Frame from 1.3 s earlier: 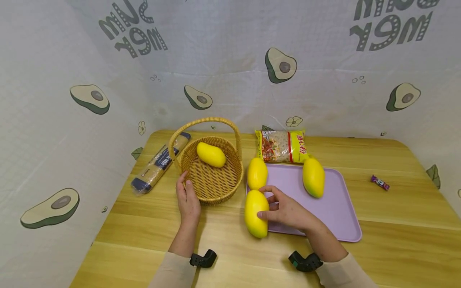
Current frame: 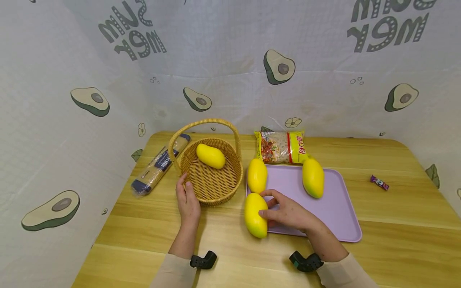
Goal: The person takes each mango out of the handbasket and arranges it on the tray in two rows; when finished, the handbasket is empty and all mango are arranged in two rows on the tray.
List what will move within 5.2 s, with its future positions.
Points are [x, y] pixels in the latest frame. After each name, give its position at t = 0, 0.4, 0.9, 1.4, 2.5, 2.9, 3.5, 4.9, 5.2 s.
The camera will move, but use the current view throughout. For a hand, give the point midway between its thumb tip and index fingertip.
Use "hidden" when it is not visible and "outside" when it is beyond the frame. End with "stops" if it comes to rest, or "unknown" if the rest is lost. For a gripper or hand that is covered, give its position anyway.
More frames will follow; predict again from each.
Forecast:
right hand: [267, 207] [267, 206] [272, 201] [267, 196] [207, 151] [207, 144] [212, 148] [217, 153] [217, 153]

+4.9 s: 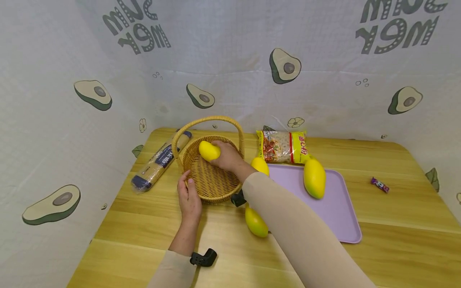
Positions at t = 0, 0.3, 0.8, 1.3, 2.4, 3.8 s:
yellow mango: [211, 151] [211, 151] [211, 150] [211, 155] [290, 192] [324, 207]
right hand: [219, 152] [219, 152] [218, 150] [218, 154] [296, 179] [335, 189]

